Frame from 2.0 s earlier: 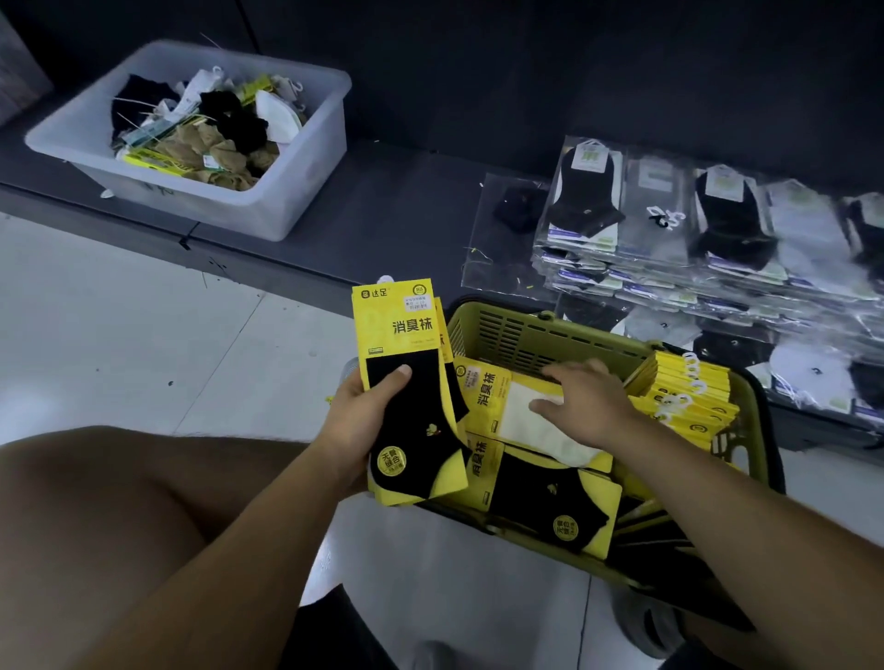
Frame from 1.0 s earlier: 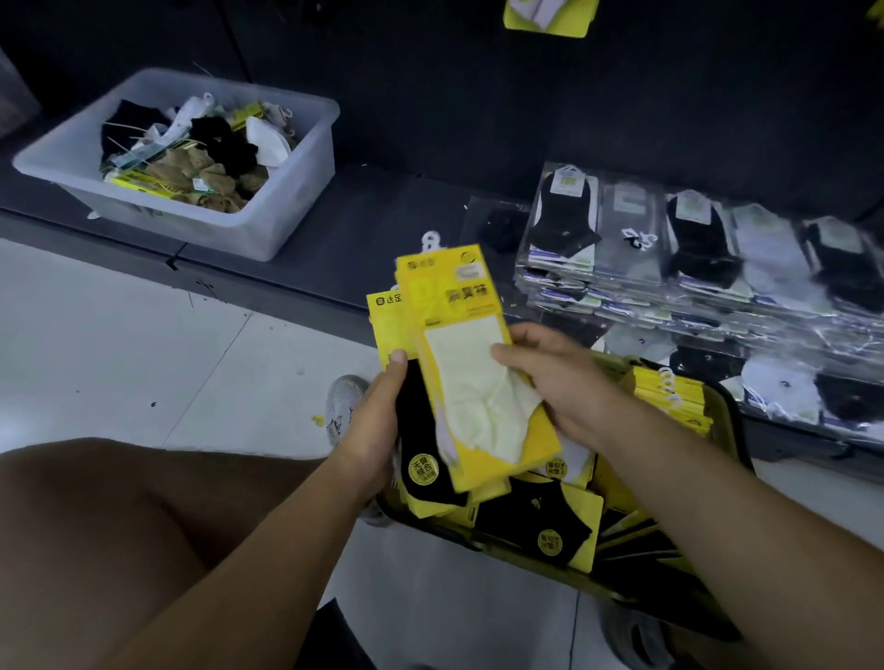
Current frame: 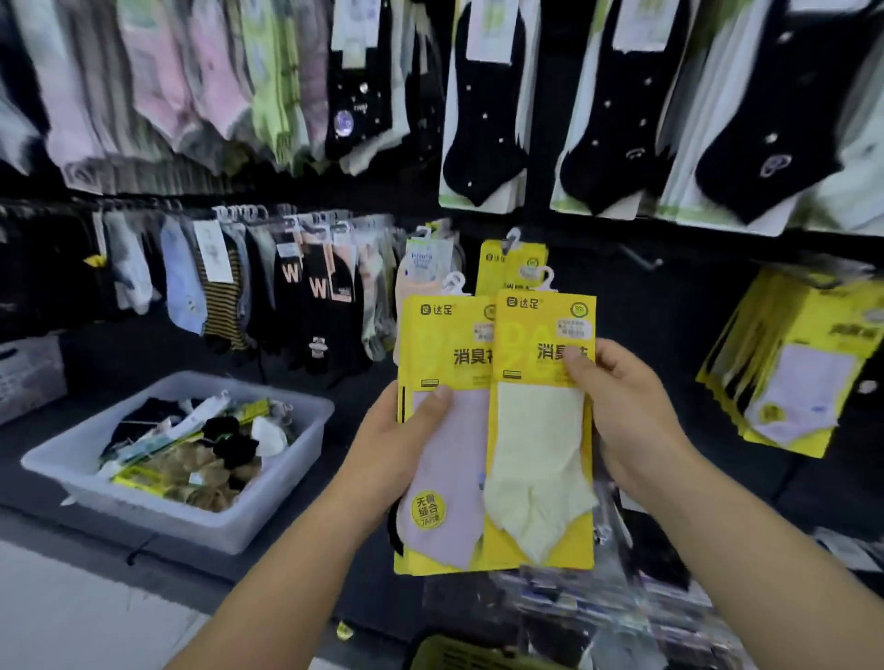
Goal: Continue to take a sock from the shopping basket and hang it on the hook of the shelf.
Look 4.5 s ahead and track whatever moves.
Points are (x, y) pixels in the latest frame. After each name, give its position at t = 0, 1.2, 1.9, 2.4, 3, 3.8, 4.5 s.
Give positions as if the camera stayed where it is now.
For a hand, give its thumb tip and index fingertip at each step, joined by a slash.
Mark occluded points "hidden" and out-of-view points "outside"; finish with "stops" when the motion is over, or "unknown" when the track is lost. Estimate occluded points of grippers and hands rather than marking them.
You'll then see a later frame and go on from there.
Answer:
cream sock pack on yellow card: (541, 428) (505, 270) (505, 270) hidden hidden hidden hidden
lavender sock pack on yellow card: (446, 435) (469, 389) (537, 343) (514, 329) hidden hidden hidden
beige sock pack with green emblem: hidden hidden (432, 391) (454, 391) (529, 370) (507, 288) hidden
black sock pack with yellow emblem: hidden hidden hidden hidden (438, 396) (450, 394) (500, 369)
left hand: (447, 381)/(457, 373) (452, 342)/(456, 336) (411, 343)/(418, 339) (425, 343)/(441, 346) (423, 348)/(432, 337) (440, 345)/(443, 334) (421, 349)/(432, 342)
right hand: (565, 350)/(552, 351) (475, 301)/(493, 322) (563, 283)/(570, 282) (542, 293)/(555, 294) (551, 300)/(556, 305) (468, 322)/(486, 332) (528, 301)/(541, 312)

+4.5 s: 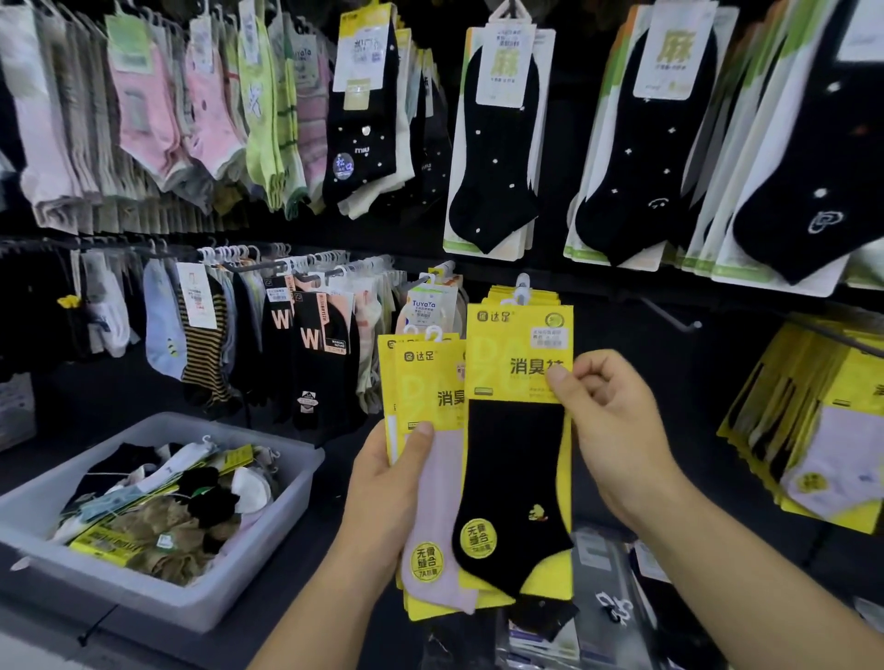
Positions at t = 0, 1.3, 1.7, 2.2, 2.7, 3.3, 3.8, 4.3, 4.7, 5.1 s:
black sock pack with yellow emblem: (518, 449) (594, 460) (534, 420) (513, 382) (533, 338) hidden hidden hidden hidden hidden
lavender sock pack on yellow card: (431, 477) (450, 482) (438, 481) (439, 478) (491, 489) (536, 416) (531, 351) hidden hidden hidden
lavender sock pack on yellow card: hidden hidden hidden hidden (420, 474) (438, 480) (460, 482) (541, 436) (522, 415) (536, 355)
plain black no-show sock pack: hidden hidden hidden hidden hidden hidden hidden (438, 489) (442, 492) (466, 504)
left hand: (425, 417)/(436, 409) (431, 429)/(442, 420) (415, 427)/(429, 419) (412, 422)/(427, 413) (444, 425)/(449, 412) (413, 418)/(425, 410) (445, 424)/(454, 408) (417, 414)/(427, 397) (423, 418)/(434, 401) (459, 428)/(464, 407)
right hand: (549, 367)/(565, 382) (574, 351)/(587, 359) (555, 353)/(567, 363) (534, 372)/(549, 381) (509, 397)/(519, 415) (557, 350)/(569, 363) (479, 400)/(500, 408) (570, 356)/(577, 365) (544, 360)/(552, 373) (480, 400)/(495, 404)

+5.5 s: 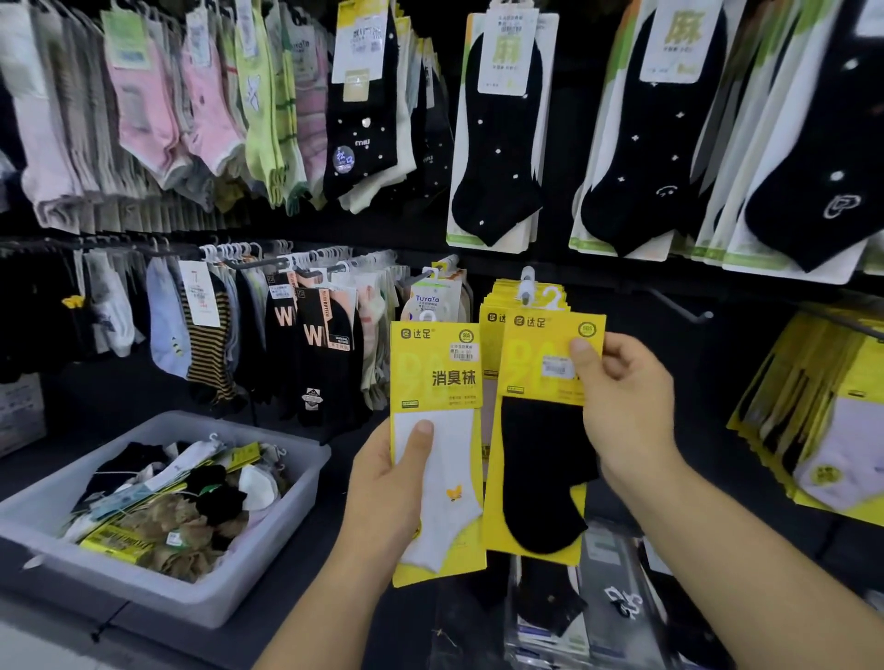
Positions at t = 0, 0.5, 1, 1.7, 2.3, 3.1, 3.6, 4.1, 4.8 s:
plain black no-show sock pack: (544, 435) (535, 403) hidden hidden hidden hidden hidden hidden hidden
white sock pack with butterfly: (438, 449) (458, 459) (534, 434) (513, 402) (514, 387) (513, 383) (506, 485) stops
left hand: (419, 417)/(441, 408) (439, 430)/(452, 420) (500, 418)/(505, 418) (494, 366)/(476, 358) (505, 316)/(510, 303) (503, 333)/(500, 333) outside outside outside
right hand: (579, 339)/(575, 338) (562, 346)/(574, 351) (573, 336)/(575, 337) (536, 343)/(572, 341) (530, 336)/(570, 301) (523, 356)/(557, 326) outside outside outside

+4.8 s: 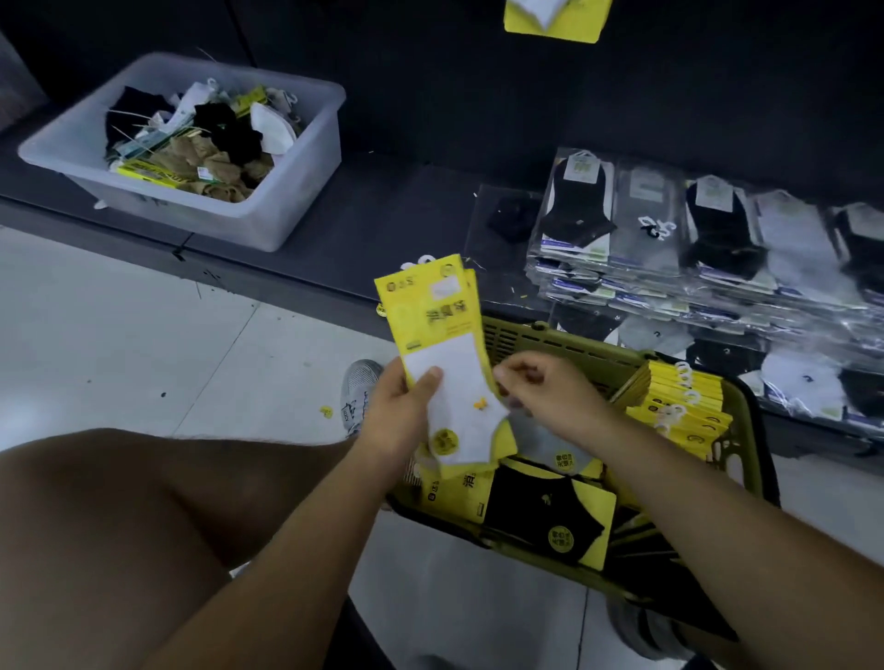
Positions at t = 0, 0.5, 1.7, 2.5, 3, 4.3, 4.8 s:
white sock pack with butterfly: (445, 366) (392, 379) hidden hidden hidden hidden hidden
black sock pack on yellow card: (525, 508) (525, 504) (408, 400) hidden hidden hidden hidden
grey sock pack with red emblem: (552, 449) (552, 449) (511, 416) (436, 384) (400, 400) hidden hidden
beige sock pack with green emblem: hidden hidden (532, 505) (532, 505) (527, 507) (406, 424) (412, 423)
left hand: (430, 374)/(436, 363) (379, 375)/(387, 363) (404, 391)/(400, 372) (408, 354)/(418, 355) (392, 380)/(392, 369) (408, 392)/(405, 375) (410, 389)/(408, 375)
right hand: (492, 375)/(494, 381) (507, 465)/(526, 472) (512, 420)/(525, 390) (448, 368)/(457, 358) (500, 475)/(508, 465) (515, 441)/(517, 432) (505, 457)/(517, 463)

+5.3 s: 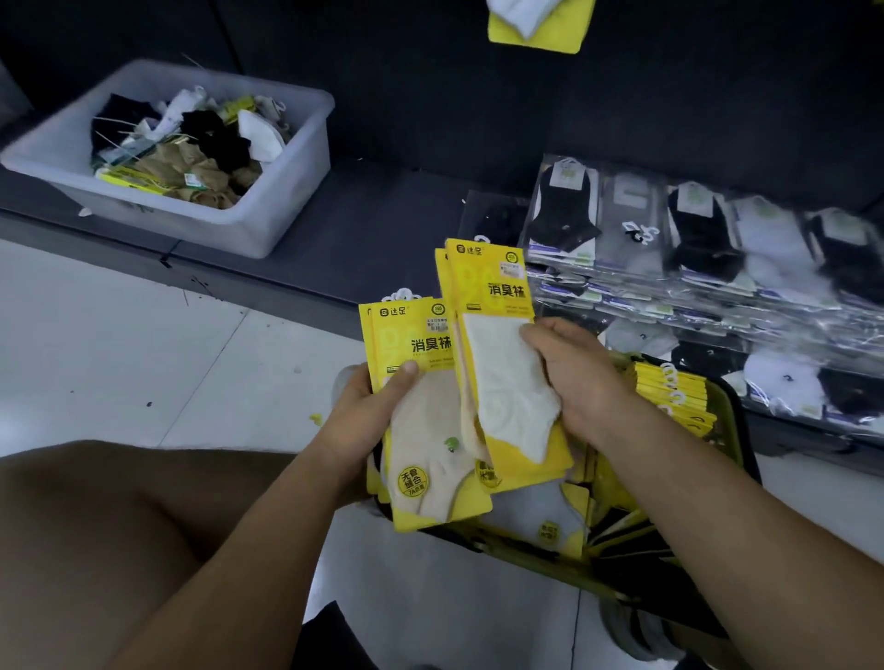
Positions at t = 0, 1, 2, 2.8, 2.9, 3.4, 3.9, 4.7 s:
beige sock pack with green emblem: (425, 414) (363, 76) hidden hidden hidden hidden outside outside
plain white sock pack on yellow card: (508, 362) (527, 70) outside outside outside outside outside hidden
beige sock pack with green emblem: (463, 394) (425, 86) outside outside outside outside outside outside
left hand: (412, 363)/(412, 365) outside outside outside outside outside outside outside
right hand: (518, 329)/(517, 338) outside outside outside outside outside outside outside

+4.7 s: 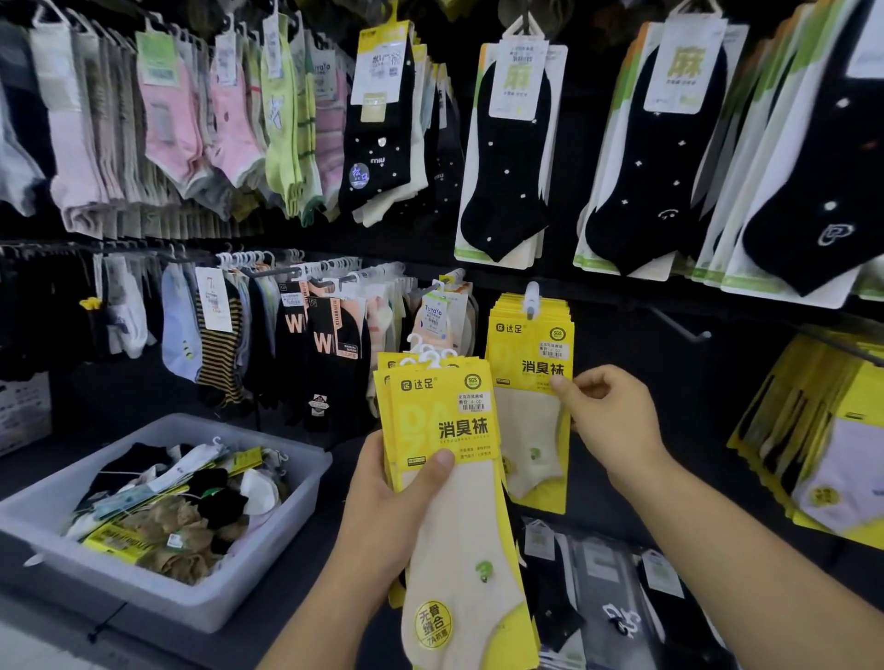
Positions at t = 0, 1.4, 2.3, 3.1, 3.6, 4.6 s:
grey sock pack with red emblem: hidden hidden (448, 514) (450, 511) (469, 524) (569, 459)
beige sock pack with green emblem: (459, 514) (528, 427) (508, 356) hidden hidden hidden
black no-show sock pack with round sticker: hidden (448, 515) (557, 476) (526, 418) (530, 375) hidden
left hand: (452, 452)/(425, 431) (428, 448)/(416, 425) (426, 444)/(418, 430) (425, 443)/(418, 428) (453, 454)/(422, 435) (431, 453)/(417, 433)
right hand: (554, 375)/(567, 387) (556, 375)/(565, 381) (587, 399)/(590, 419) (538, 402)/(566, 396) (466, 432)/(494, 441) (564, 362)/(580, 376)

